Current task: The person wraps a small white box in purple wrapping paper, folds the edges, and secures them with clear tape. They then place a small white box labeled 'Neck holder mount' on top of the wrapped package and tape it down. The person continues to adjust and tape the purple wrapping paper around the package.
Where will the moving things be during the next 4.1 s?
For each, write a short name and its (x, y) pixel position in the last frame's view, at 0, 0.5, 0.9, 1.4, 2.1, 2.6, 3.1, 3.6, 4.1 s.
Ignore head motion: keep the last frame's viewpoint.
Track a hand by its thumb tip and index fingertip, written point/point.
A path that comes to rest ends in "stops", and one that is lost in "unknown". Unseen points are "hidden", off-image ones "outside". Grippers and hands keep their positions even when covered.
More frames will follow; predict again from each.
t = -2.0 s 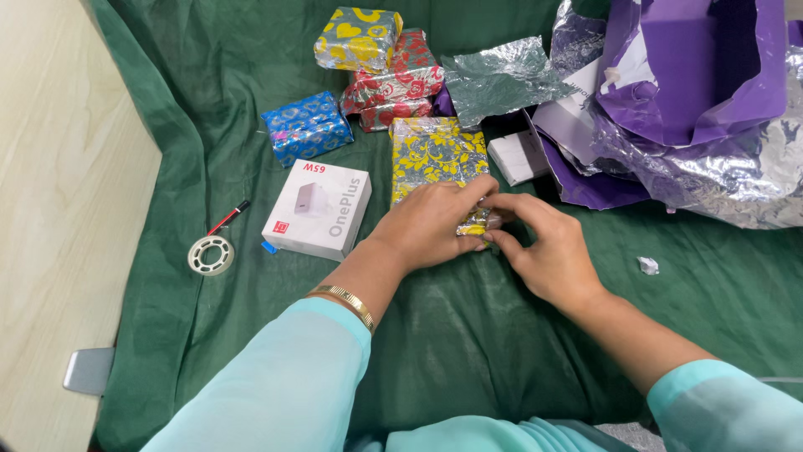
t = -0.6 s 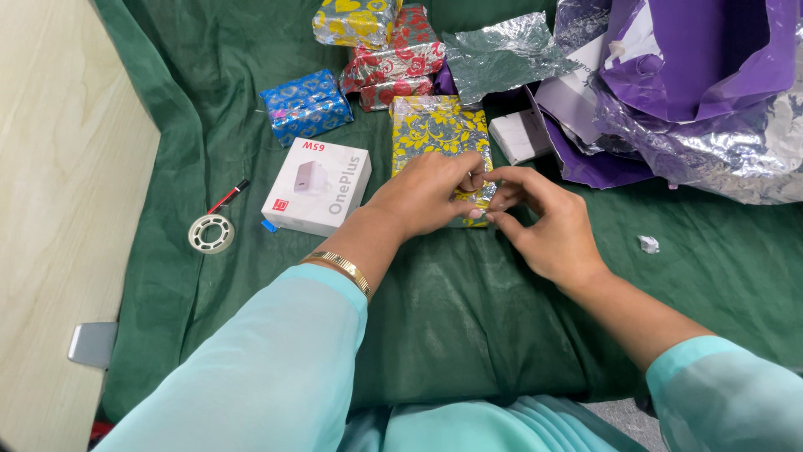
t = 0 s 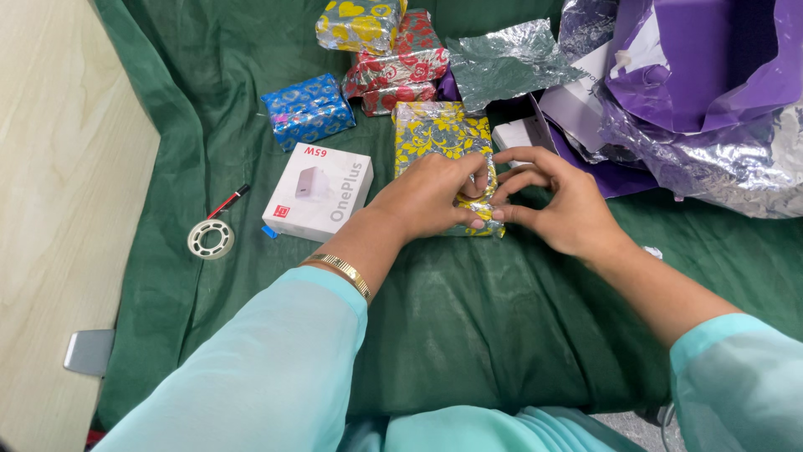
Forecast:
large yellow floral wrapped gift: (444, 161) (440, 162) (440, 161) (441, 162) (436, 171) (443, 173) (454, 123) (420, 90) (247, 116)
left hand: (481, 226)/(475, 185) (480, 229)/(483, 175) (477, 232)/(490, 163) (476, 225)/(471, 193) (460, 146)/(457, 159) (402, 166)/(398, 124) (317, 99)/(382, 110) (351, 98)/(361, 101) (171, 122)/(179, 143)
right hand: (494, 216)/(494, 157) (484, 212)/(492, 150) (486, 190)/(509, 152) (499, 233)/(489, 199) (485, 230)/(489, 194) (484, 183)/(485, 188) (518, 180)/(520, 127) (493, 197)/(524, 128) (464, 161)/(487, 111)

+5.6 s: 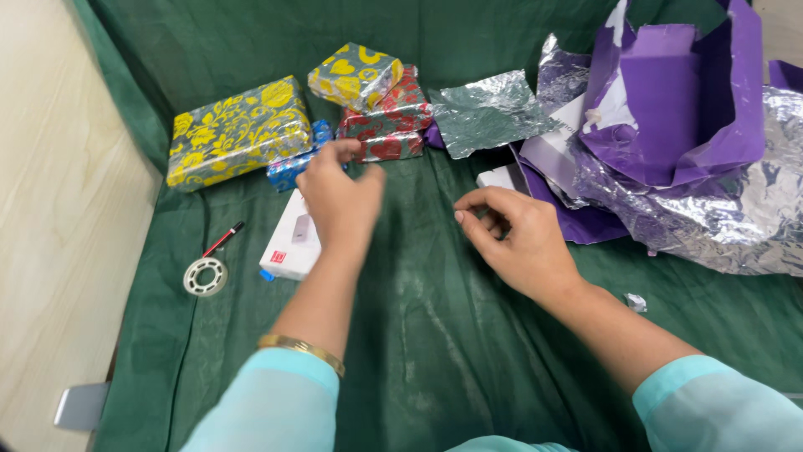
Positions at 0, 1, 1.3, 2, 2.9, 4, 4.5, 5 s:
white OnePlus charger box: (294, 239) (259, 220) (231, 233) stops
small flat white box: (499, 181) (499, 181) (499, 181) (533, 185) (532, 189) (359, 186) (377, 214) (388, 207)
small silver foil sheet: (491, 112) (491, 112) (491, 112) (491, 112) (491, 112) (477, 193) (452, 226) (520, 233)
left hand: (374, 169)/(351, 144) (307, 233)/(199, 174) (360, 193)/(292, 150) (513, 190)/(510, 168) (527, 222)/(476, 176) (359, 207)/(351, 208) (391, 235)/(336, 198) (573, 139)/(560, 100)
right hand: (462, 218)/(463, 208) (432, 266)/(427, 252) (455, 253)/(451, 242) (542, 230)/(555, 188) (609, 207)/(619, 161) (511, 211)/(532, 188) (480, 231)/(503, 192) (676, 173)/(721, 129)

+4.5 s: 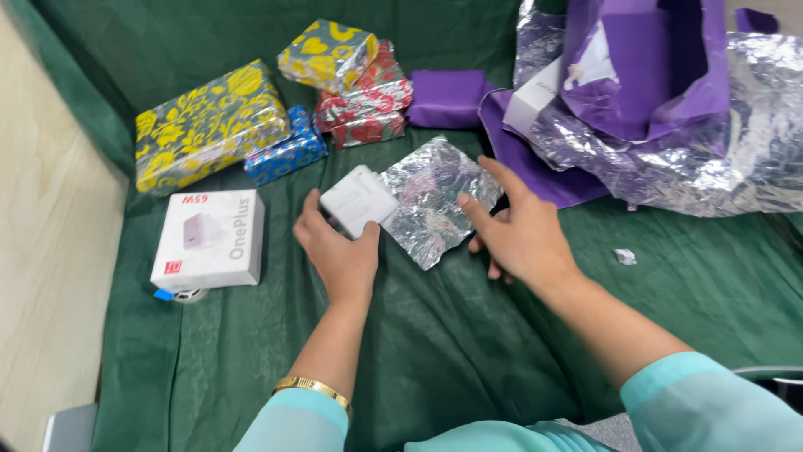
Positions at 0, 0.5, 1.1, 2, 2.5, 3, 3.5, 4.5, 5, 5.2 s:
small flat white box: (359, 201) (420, 177) stops
small silver foil sheet: (433, 201) (502, 194) stops
box-shaped purple wrapper with torn white patch: (645, 65) (645, 65) (584, 75) (612, 119) (472, 75) (375, 114) (451, 69) (385, 18) (469, 77) (523, 81)
large silver foil sheet: (703, 157) (703, 157) outside outside (609, 101) (499, 144) (610, 78) (578, 56) (560, 44) (631, 23)
crumpled red patterned foil: hidden hidden (665, 16) hidden hidden (635, 153) (756, 66) outside outside outside
white Neck holder mount box: (533, 98) (533, 98) hidden hidden hidden hidden hidden (578, 119) (615, 123) (661, 80)
left hand: (376, 222)/(315, 189) (547, 104)/(530, 64) (551, 19)/(518, 54) (548, 78)/(555, 99) (415, 54)/(463, 56) (359, 58)/(401, 50) (365, 73)/(407, 60) (356, 13)/outside (445, 67)/(481, 65) (483, 62)/(515, 72)
right hand: (463, 206)/(482, 165) (652, 125)/(692, 75) (661, 116)/(666, 72) (667, 33)/(671, 17) (720, 29)/(692, 32) (661, 135)/(693, 90) outside (671, 99)/(663, 118) (651, 102)/(631, 105) (634, 100)/(637, 70)

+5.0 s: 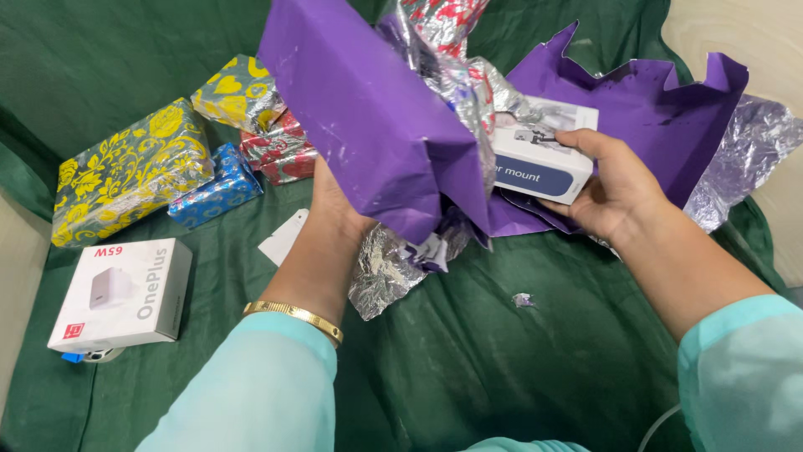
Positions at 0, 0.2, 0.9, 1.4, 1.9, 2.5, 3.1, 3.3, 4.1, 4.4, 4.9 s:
box-shaped purple wrapper with torn white patch: (370, 119) (429, 120) (259, 72) (217, 88) (259, 94) (270, 102) (318, 90) (304, 87) (426, 116) (385, 101) (601, 165)
large silver foil sheet: (445, 88) (511, 65) (390, 44) (339, 48) (367, 51) (363, 62) (404, 35) (411, 53) (506, 61) (441, 202) (553, 229)
crumpled red patterned foil: (445, 25) (481, 15) hidden hidden hidden (356, 2) outside outside (509, 23) (473, 50) (431, 82)
white Neck holder mount box: (540, 151) (573, 110) (405, 21) (366, 27) (406, 40) (417, 59) (458, 71) (450, 51) (560, 103) (566, 42) (587, 30)
large creased purple wrapping sheet: (634, 126) (634, 126) (634, 126) (657, 131) (591, 126) (588, 117) (609, 108) (600, 101) (654, 78) hidden hidden
flat purple paper sheet: (514, 217) (514, 217) (514, 217) (526, 61) (459, 156) (469, 148) (504, 180) (505, 168) stops
left hand: (349, 108)/(387, 104) (387, 102)/(424, 108) (253, 79)/(289, 66) (235, 93)/(272, 82) (258, 97)/(296, 90) (271, 115)/(308, 108) (292, 88)/(343, 84) (294, 96)/(325, 93) (379, 83)/(425, 88) (359, 98)/(359, 116) (481, 153)/(431, 118)
right hand: (563, 133)/(551, 133) (540, 136)/(547, 100) (500, 253)/(477, 169) (575, 112)/(578, 106) (529, 201)/(494, 159) (546, 195)/(538, 160) (577, 185)/(592, 176) (580, 156)/(589, 158) (544, 119)/(533, 115) (575, 67)/(614, 8) (589, 45)/outside

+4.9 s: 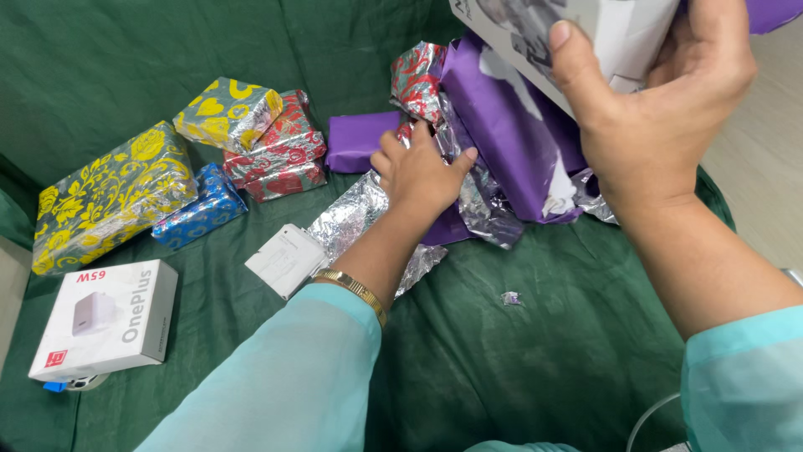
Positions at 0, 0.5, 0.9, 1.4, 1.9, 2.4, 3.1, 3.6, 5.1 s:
small flat white box: (285, 260) (285, 260) (285, 260) (285, 260) (285, 260) (285, 260) (285, 260) hidden (417, 213)
small silver foil sheet: (364, 226) (364, 226) (364, 226) (364, 226) (364, 226) (364, 226) (394, 249) (536, 62) (352, 179)
crumpled red patterned foil: (420, 90) hidden hidden hidden hidden (322, 202) stops
white Neck holder mount box: (571, 38) (441, 113) (488, 116) (477, 109) (386, 118) (163, 237) (87, 269) (240, 287) (251, 321)
large creased purple wrapping sheet: (772, 15) (583, 56) (614, 74) (620, 79) (601, 77) (293, 173) (137, 184) (375, 263) (376, 336)
flat purple paper sheet: (448, 226) (448, 226) (483, 203) (507, 207) (482, 259) stops
left hand: (473, 159)/(422, 125) (452, 165)/(424, 140) (441, 203)/(419, 153) (481, 190)/(449, 152) (303, 141)/(369, 145) (106, 247)/(157, 207) outside/(72, 230) (195, 282)/(239, 257) (218, 311)/(249, 295)
right hand: (573, 52)/outside (524, 100)/(506, 99) (565, 107)/(541, 109) (557, 101)/(530, 105) (443, 116)/(466, 83) (274, 265)/(274, 238) (440, 250)/(447, 229) (523, 155)/(612, 66) (453, 223)/(468, 186)

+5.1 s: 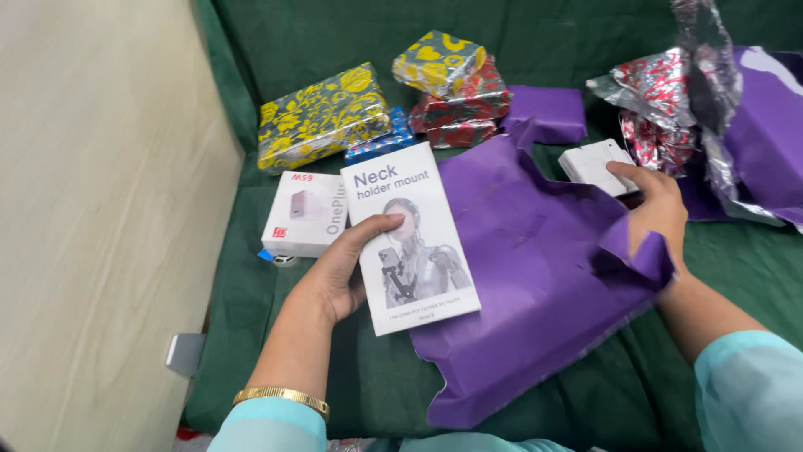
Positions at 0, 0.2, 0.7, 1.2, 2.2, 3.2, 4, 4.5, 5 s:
small flat white box: (600, 168) (663, 176) (634, 172) (596, 197) stops
white Neck holder mount box: (409, 239) (423, 229) (399, 159) (484, 209) (508, 225) stops
large creased purple wrapping sheet: (533, 270) (522, 267) (502, 231) (502, 231) (464, 220) (531, 256) (500, 243) (493, 244) (505, 238)
left hand: (395, 220)/(404, 220) (412, 209)/(417, 213) (395, 138)/(385, 135) (457, 174)/(469, 187) (440, 256)/(442, 239) (466, 203)/(467, 197) (484, 234)/(491, 199) (482, 240)/(474, 170) (535, 263)/(469, 168)
right hand: (592, 200)/(614, 169) (636, 222)/(653, 183) (628, 186)/(629, 166) (518, 179)/(489, 192) (535, 197)/(505, 206) (505, 206)/(539, 180) (540, 206)/(580, 154) (525, 188)/(546, 165) (549, 197)/(586, 178)

